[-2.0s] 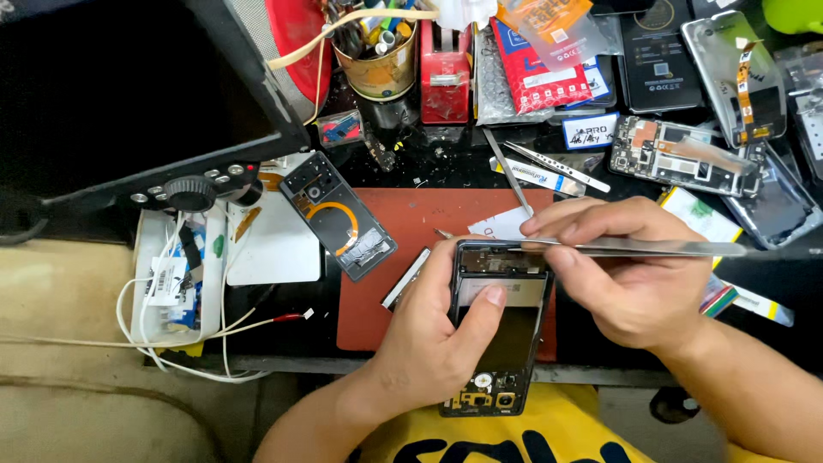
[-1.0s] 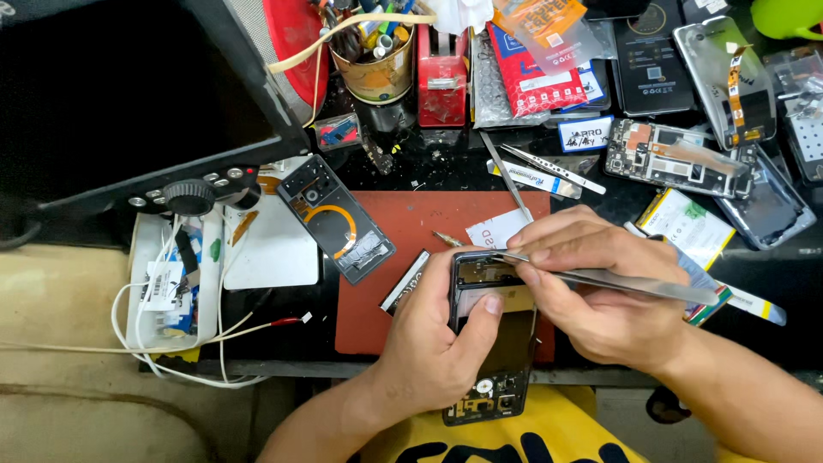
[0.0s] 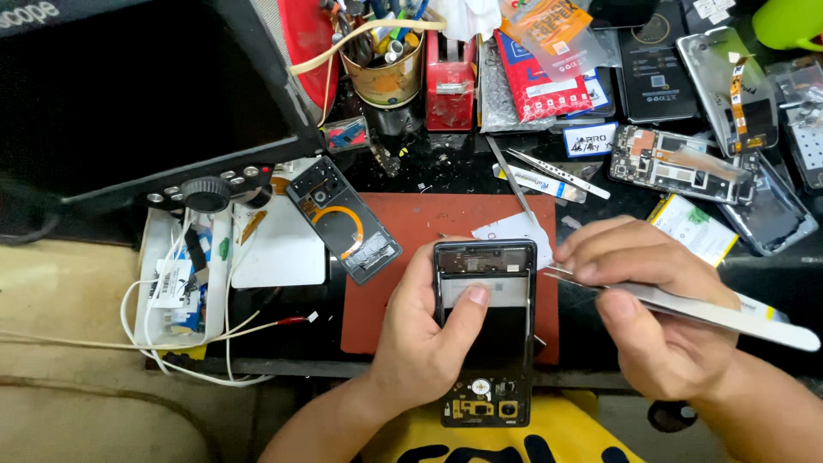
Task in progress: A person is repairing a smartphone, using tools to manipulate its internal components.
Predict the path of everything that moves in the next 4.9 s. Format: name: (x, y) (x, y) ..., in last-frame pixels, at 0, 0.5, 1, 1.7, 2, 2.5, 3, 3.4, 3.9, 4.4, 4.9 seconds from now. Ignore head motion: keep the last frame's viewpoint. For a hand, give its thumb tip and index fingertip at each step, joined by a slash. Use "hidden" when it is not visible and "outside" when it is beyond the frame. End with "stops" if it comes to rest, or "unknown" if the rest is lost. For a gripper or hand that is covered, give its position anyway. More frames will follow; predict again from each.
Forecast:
opened black smartphone: (486, 333) (460, 303) (419, 300) (443, 311) (397, 292) (408, 301) (431, 295) (452, 283) (460, 289) (470, 292) (477, 301)
wide silver tweezers: (682, 306) (609, 274) (577, 260) (546, 218) hidden hidden hidden hidden hidden hidden hidden
small black-handled brush: (455, 237) (455, 237) (455, 237) (455, 237) (471, 250) (437, 248) (467, 250) (501, 236) (534, 234) (559, 240) (573, 244)
left hand: (478, 287)/(481, 251) (448, 266)/(449, 233) (406, 270)/(397, 237) (438, 280)/(431, 235) (383, 262)/(367, 226) (408, 278)/(385, 236) (433, 280)/(410, 240) (454, 276)/(438, 229) (459, 269)/(444, 224) (474, 267)/(455, 223) (481, 266)/(461, 222)
right hand: (614, 296)/(586, 278) (608, 324)/(602, 295) (590, 296)/(604, 271) (552, 267)/(559, 252) (507, 257)/(515, 220) (491, 256)/(476, 241) (498, 261)/(481, 242) (550, 263)/(514, 237) (528, 240)/(535, 212) (542, 256)/(538, 233) (541, 253)/(538, 229)

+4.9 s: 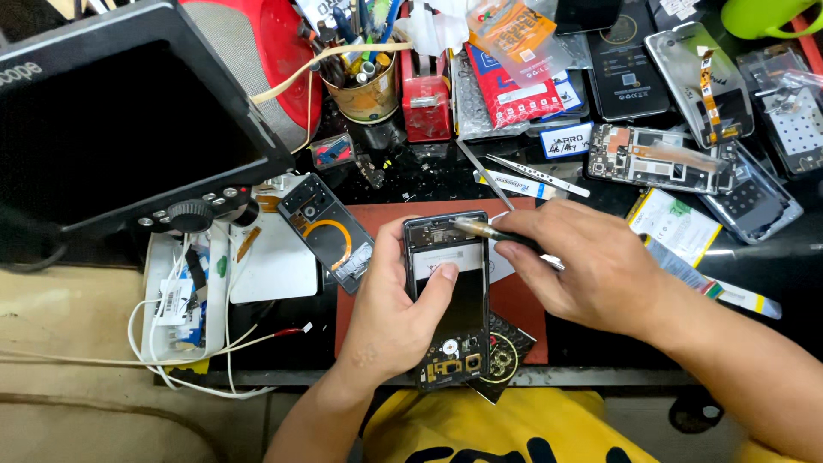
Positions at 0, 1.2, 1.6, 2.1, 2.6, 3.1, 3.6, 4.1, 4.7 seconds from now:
opened black smartphone: (449, 300) (480, 278) (494, 273) (489, 273) (478, 271) (457, 260) (448, 249) (471, 248) (482, 272)
left hand: (450, 266)/(431, 226) (490, 360)/(497, 363) (499, 375)/(506, 367) (448, 268)/(449, 203) (434, 275)/(447, 223) (426, 242)/(413, 216) (394, 233)/(379, 197) (419, 261)/(396, 212) (470, 272)/(457, 234)
right hand: (502, 250)/(498, 228) (549, 260)/(533, 238) (519, 282)/(494, 252) (517, 296)/(496, 264) (511, 295)/(503, 270) (498, 286)/(482, 239) (490, 273)/(483, 246) (522, 250)/(505, 227) (520, 282)/(503, 185)

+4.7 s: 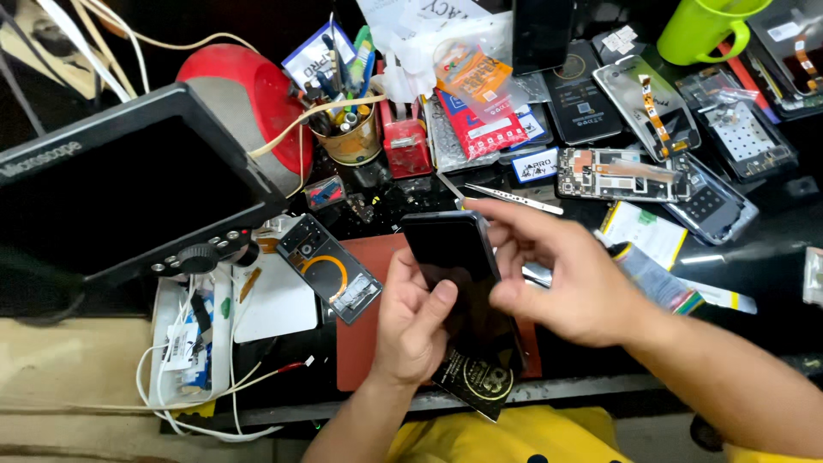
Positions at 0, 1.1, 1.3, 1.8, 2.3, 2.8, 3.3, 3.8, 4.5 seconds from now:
opened black smartphone: (460, 286) (464, 278) (456, 271) (461, 275) (462, 277) (458, 276) (467, 292) (468, 326) (416, 221)
left hand: (448, 286)/(436, 254) (448, 301)/(423, 238) (426, 286)/(439, 235) (426, 281)/(447, 241) (419, 289)/(449, 260) (446, 295)/(433, 268) (446, 313)/(431, 285) (438, 310)/(460, 280) (410, 237)/(381, 202)
right hand: (490, 290)/(469, 206) (468, 239)/(453, 192) (471, 236)/(451, 195) (476, 238)/(457, 192) (477, 244)/(467, 194) (478, 268)/(472, 220) (471, 302)/(471, 282) (486, 412)/(463, 402) (522, 251)/(503, 250)

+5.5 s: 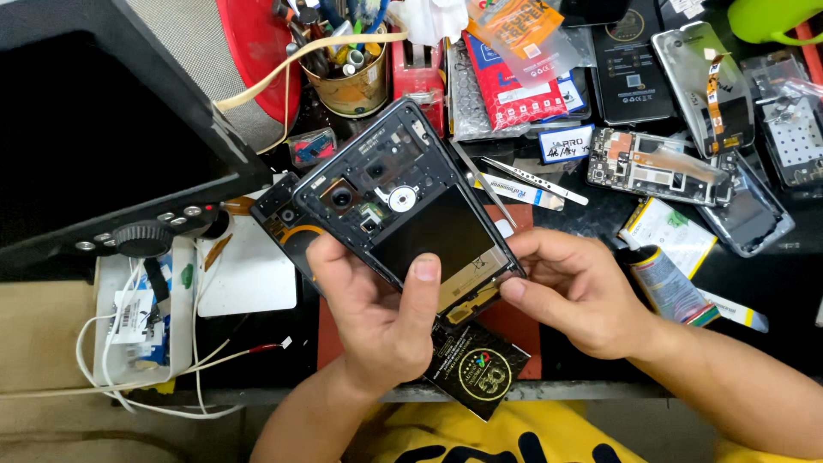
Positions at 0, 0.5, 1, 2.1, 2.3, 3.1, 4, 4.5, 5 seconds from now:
opened black smartphone: (414, 219) (425, 214) (382, 186) (389, 200) (388, 200) (397, 205) (424, 205) (428, 208) (433, 211)
slim silver tweezers: (484, 184) (484, 184) (484, 184) (576, 314) (558, 302) (548, 300) (555, 304) stops
left hand: (426, 266)/(371, 231) (444, 251)/(388, 190) (406, 218)/(349, 178) (415, 239)/(362, 196) (420, 241)/(361, 197) (420, 242)/(371, 194) (439, 240)/(400, 191) (446, 244)/(402, 191) (447, 246)/(412, 194)
right hand: (507, 290)/(489, 270) (507, 284)/(490, 267) (542, 227)/(542, 218) (540, 311)/(545, 294) (542, 302)/(548, 293) (541, 302)/(545, 294) (553, 308)/(554, 296) (560, 309)/(551, 295) (553, 310)/(553, 300)

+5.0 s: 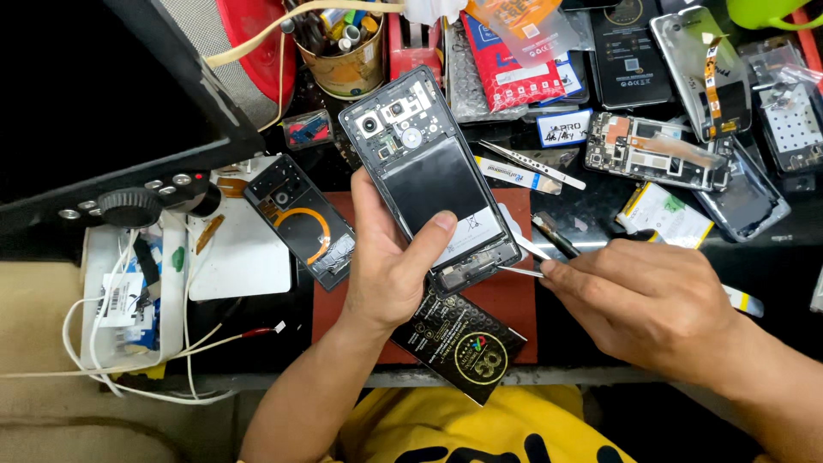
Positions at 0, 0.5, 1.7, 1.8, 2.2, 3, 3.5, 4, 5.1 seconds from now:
opened black smartphone: (430, 181) (432, 180) (431, 174) (429, 173) (430, 177) (419, 176) (426, 179) (434, 184) (443, 192)
slim silver tweezers: (550, 277) (545, 273) (550, 297) (554, 293) (566, 290) (536, 295) (532, 301) (540, 309) (543, 308)
left hand: (443, 216)/(408, 165) (444, 210)/(408, 159) (455, 209)/(412, 166) (453, 209)/(410, 167) (448, 210)/(410, 165) (443, 210)/(401, 166) (447, 211)/(406, 165) (453, 214)/(415, 169) (465, 224)/(427, 176)
right hand: (549, 282)/(550, 271) (535, 280)/(538, 265) (552, 268)/(518, 244) (536, 256)/(517, 243) (526, 260)/(517, 251) (503, 262)/(509, 244) (542, 270)/(503, 258) (548, 286)/(504, 257) (513, 267)/(503, 257)

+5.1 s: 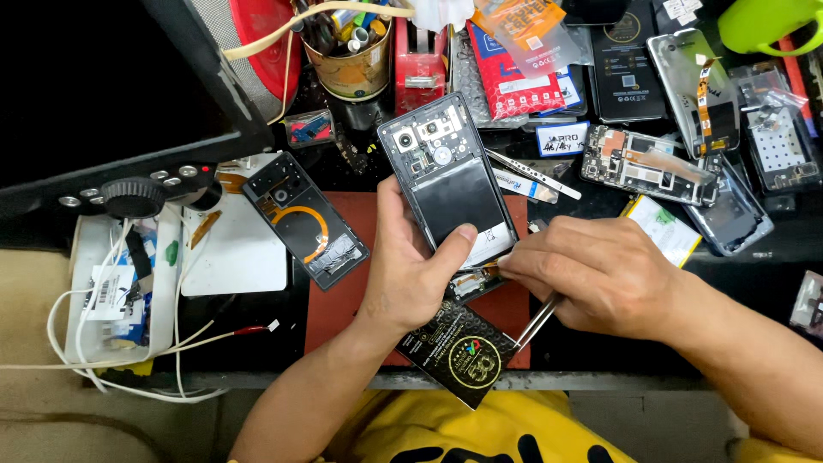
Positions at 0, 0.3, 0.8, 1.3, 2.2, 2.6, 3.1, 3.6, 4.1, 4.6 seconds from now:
opened black smartphone: (447, 197) (447, 194) (442, 193) (441, 191) (440, 188) (436, 187) (436, 190) (434, 189) stops
slim silver tweezers: (545, 313) (558, 308) (549, 317) (549, 334) (513, 327) (497, 337) (484, 337) (484, 333) (538, 344) (532, 323)
left hand: (468, 228)/(432, 180) (465, 227)/(430, 177) (460, 220)/(421, 175) (460, 220)/(419, 178) (461, 219)/(421, 178) (456, 218)/(415, 175) (455, 219)/(414, 178) (452, 218)/(414, 177) (445, 217)/(399, 173) (450, 226)/(403, 172)
right hand: (515, 272)/(506, 262) (516, 269)/(513, 252) (556, 286)/(513, 265) (537, 300)/(520, 280) (488, 284)/(482, 271) (474, 297)/(467, 287) (472, 302)/(454, 285) (477, 306)/(454, 279) (531, 306)/(515, 289) (533, 282)/(516, 264)

